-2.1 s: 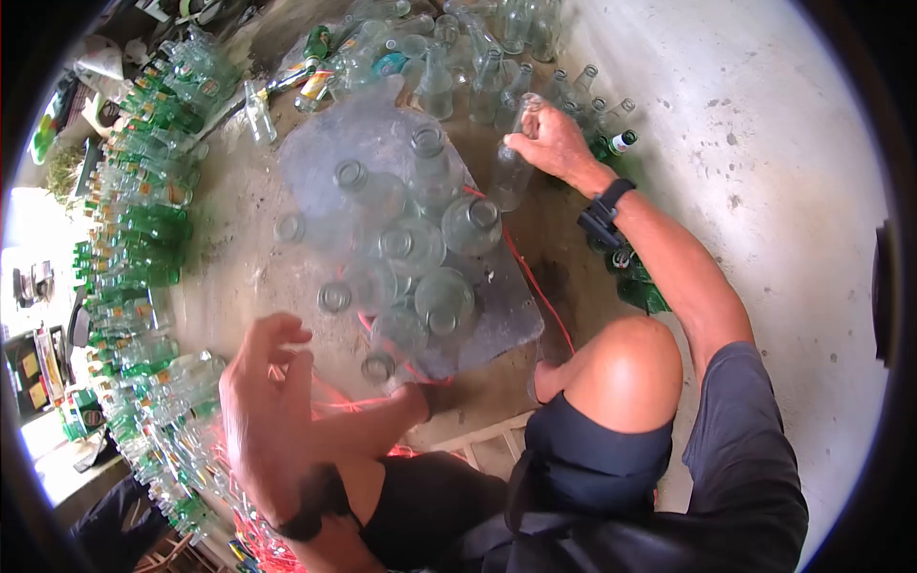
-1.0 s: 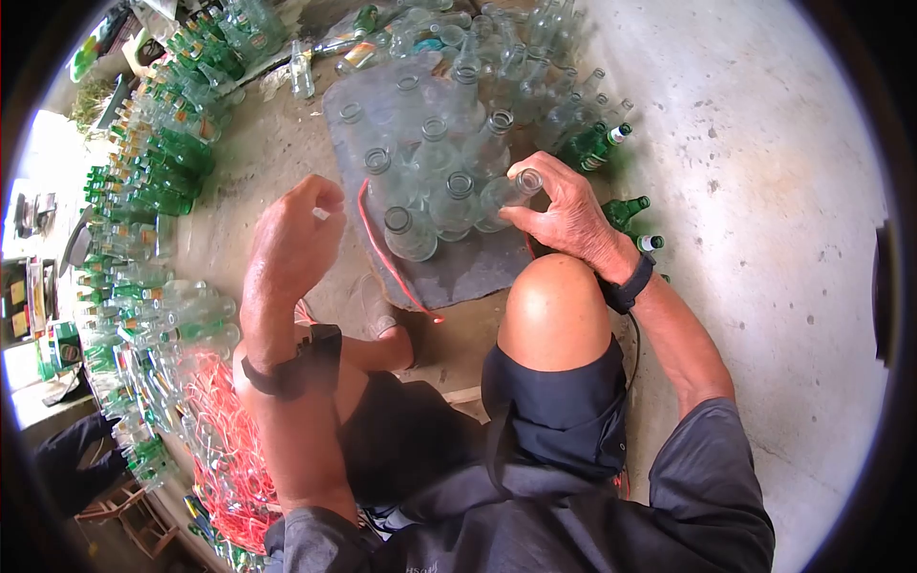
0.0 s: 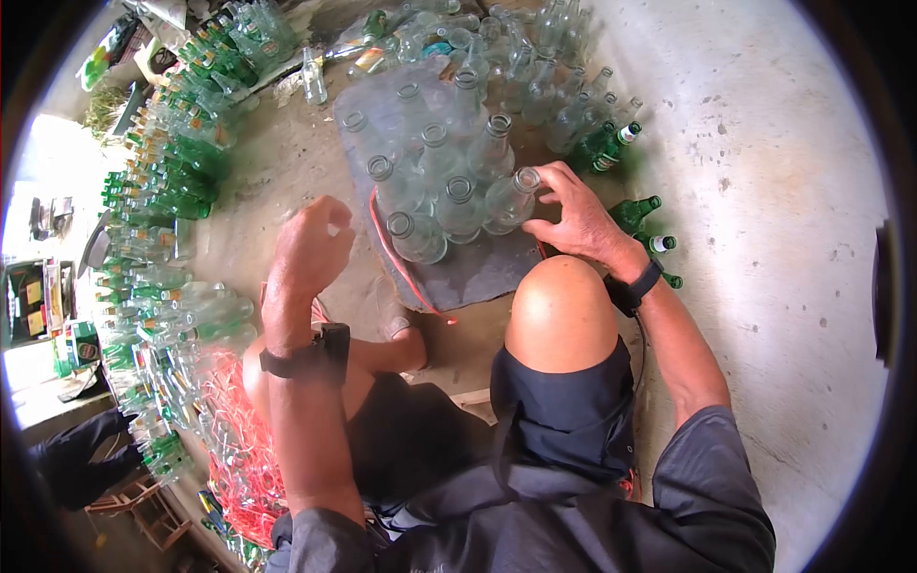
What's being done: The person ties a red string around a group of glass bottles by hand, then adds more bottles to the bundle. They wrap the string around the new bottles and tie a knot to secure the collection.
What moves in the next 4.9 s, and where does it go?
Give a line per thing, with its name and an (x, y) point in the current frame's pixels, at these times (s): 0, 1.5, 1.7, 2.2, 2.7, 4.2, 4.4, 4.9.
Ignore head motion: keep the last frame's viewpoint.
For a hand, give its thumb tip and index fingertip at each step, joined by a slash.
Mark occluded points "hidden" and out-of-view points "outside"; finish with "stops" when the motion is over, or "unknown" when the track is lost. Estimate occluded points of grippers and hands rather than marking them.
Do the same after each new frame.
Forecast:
red string: (381, 236) (494, 131) (495, 120) (444, 130) (438, 138) (380, 210) stops
left hand: (344, 233)/(343, 216) (361, 209)/(364, 219) (363, 196)/(362, 203) (366, 188)/(368, 194) (377, 210)/(378, 213) (406, 262)/(418, 274) stops
right hand: (532, 219)/(529, 182) (519, 142)/(516, 147) (528, 136)/(525, 143) (568, 165)/(560, 170) (559, 202)/(556, 204) (582, 213)/(573, 211) (588, 221)/(576, 220) (589, 218)/(587, 216)

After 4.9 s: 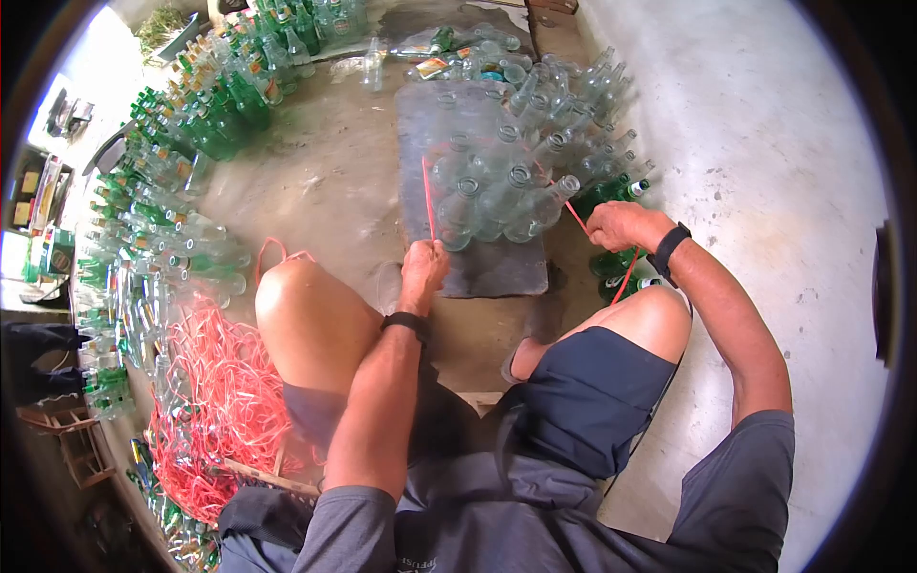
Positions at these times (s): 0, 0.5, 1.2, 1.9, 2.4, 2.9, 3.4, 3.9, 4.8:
red string: (428, 186) (428, 185) (425, 190) (424, 194) (428, 199) (430, 199) (430, 197) (431, 192) (447, 241)
left hand: (438, 240)/(443, 257) (438, 240)/(444, 258) (433, 233)/(431, 247) (425, 232)/(425, 247) (436, 238)/(434, 252) (438, 243)/(440, 255) (438, 243)/(443, 254) (447, 245)/(453, 258) (482, 254)/(491, 267)
right hand: (601, 238)/(598, 238) (574, 244)/(576, 252) (545, 261)/(545, 262) (545, 263)/(544, 266) (540, 254)/(540, 261) (562, 241)/(557, 244) (575, 225)/(573, 232) (554, 246)/(550, 251) (511, 276)/(511, 295)

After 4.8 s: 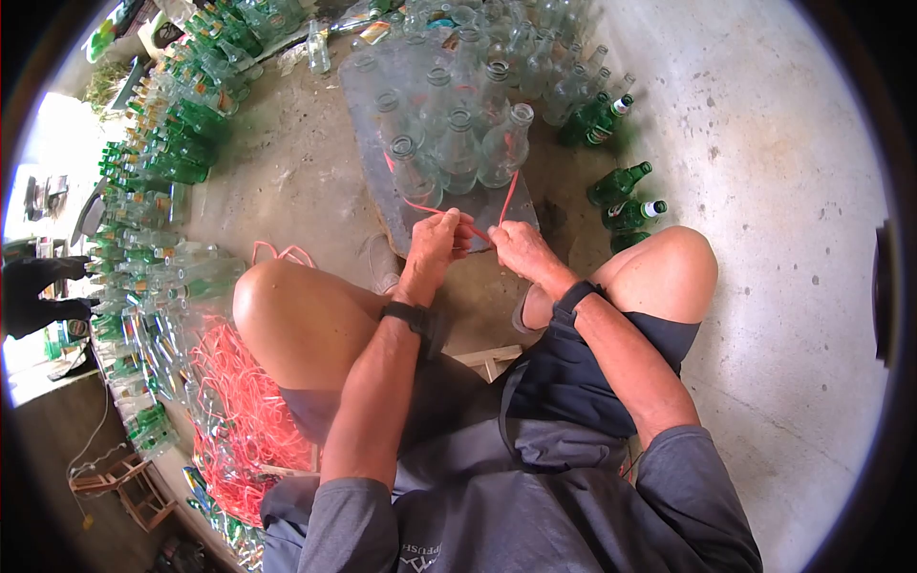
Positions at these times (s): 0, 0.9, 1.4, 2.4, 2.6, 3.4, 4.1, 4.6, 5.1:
red string: (415, 205) (450, 201) (454, 201) (460, 198) stops
left hand: (455, 210)/(469, 222) (500, 188)/(514, 193) (506, 191)/(516, 194) (512, 191)/(512, 183) (517, 187)/(517, 185) (514, 184)/(510, 193) (517, 180)/(516, 188) (519, 184)/(517, 192) (523, 176)/(524, 183)
right hand: (492, 226)/(499, 246) (515, 230)/(507, 243) (533, 188)/(526, 193) (531, 180)/(529, 191) (530, 174)/(526, 186) (521, 181)/(516, 185) (529, 181)/(516, 186) (533, 190)/(533, 199) (543, 167)/(549, 163)

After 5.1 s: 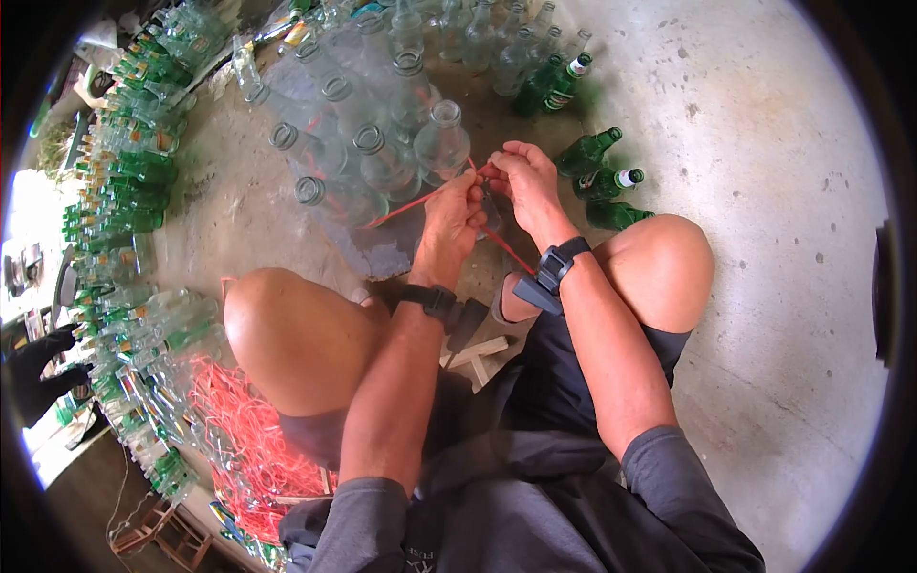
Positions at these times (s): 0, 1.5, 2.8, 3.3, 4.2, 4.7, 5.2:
left hand: (473, 170)/(475, 178) (461, 179)/(462, 184) (466, 177)/(466, 184) (472, 173)/(476, 176) (467, 180)/(478, 189) (460, 186)/(467, 191) (466, 182)/(481, 188)
right hand: (495, 155)/(501, 147) (461, 114)/(453, 110) (484, 141)/(474, 136) (493, 162)/(488, 162) (473, 171)/(472, 171) (474, 169)/(472, 175) (466, 175)/(470, 181)

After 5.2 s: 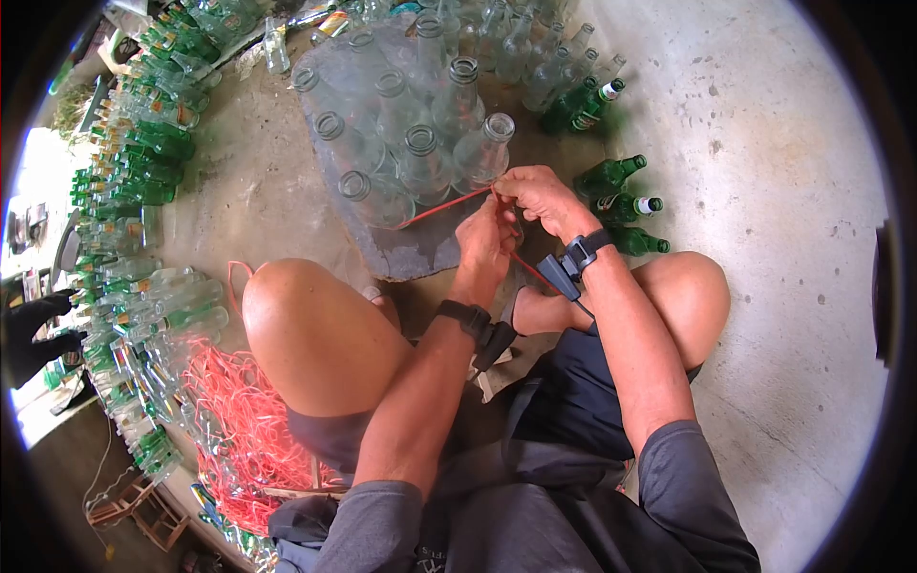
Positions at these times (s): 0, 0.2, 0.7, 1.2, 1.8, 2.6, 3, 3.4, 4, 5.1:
left hand: (494, 193)/(508, 201) (494, 195)/(505, 202) (485, 191)/(491, 199) (485, 193)/(487, 196) (489, 197)/(489, 191) stops

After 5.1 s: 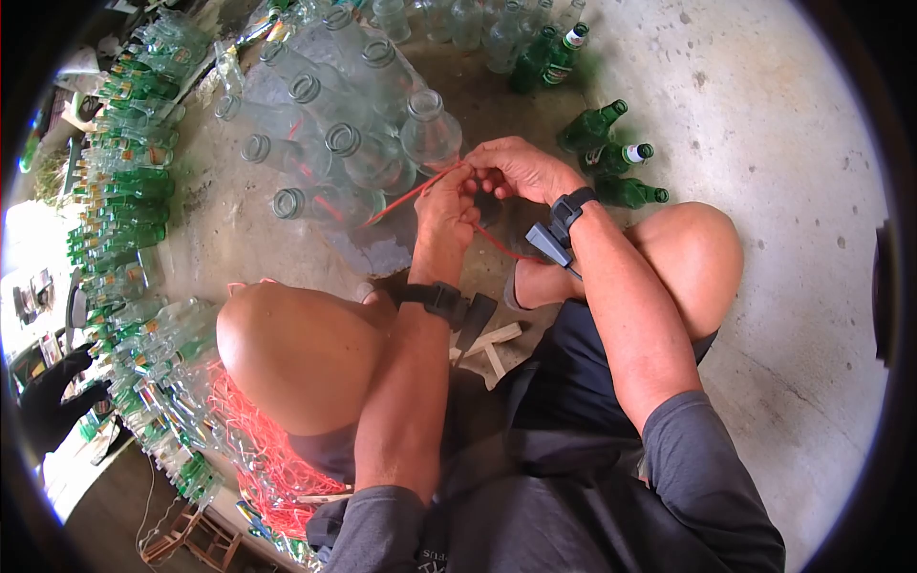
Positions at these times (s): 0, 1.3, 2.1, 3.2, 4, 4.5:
red string: (411, 193) (412, 192) (411, 193) (408, 195) (416, 188) (524, 205)
right hand: (466, 156)/(470, 167) (473, 157)/(474, 172) (469, 159)/(480, 172) (458, 145)/(468, 155) (469, 200)/(503, 229) (678, 143)/(696, 145)

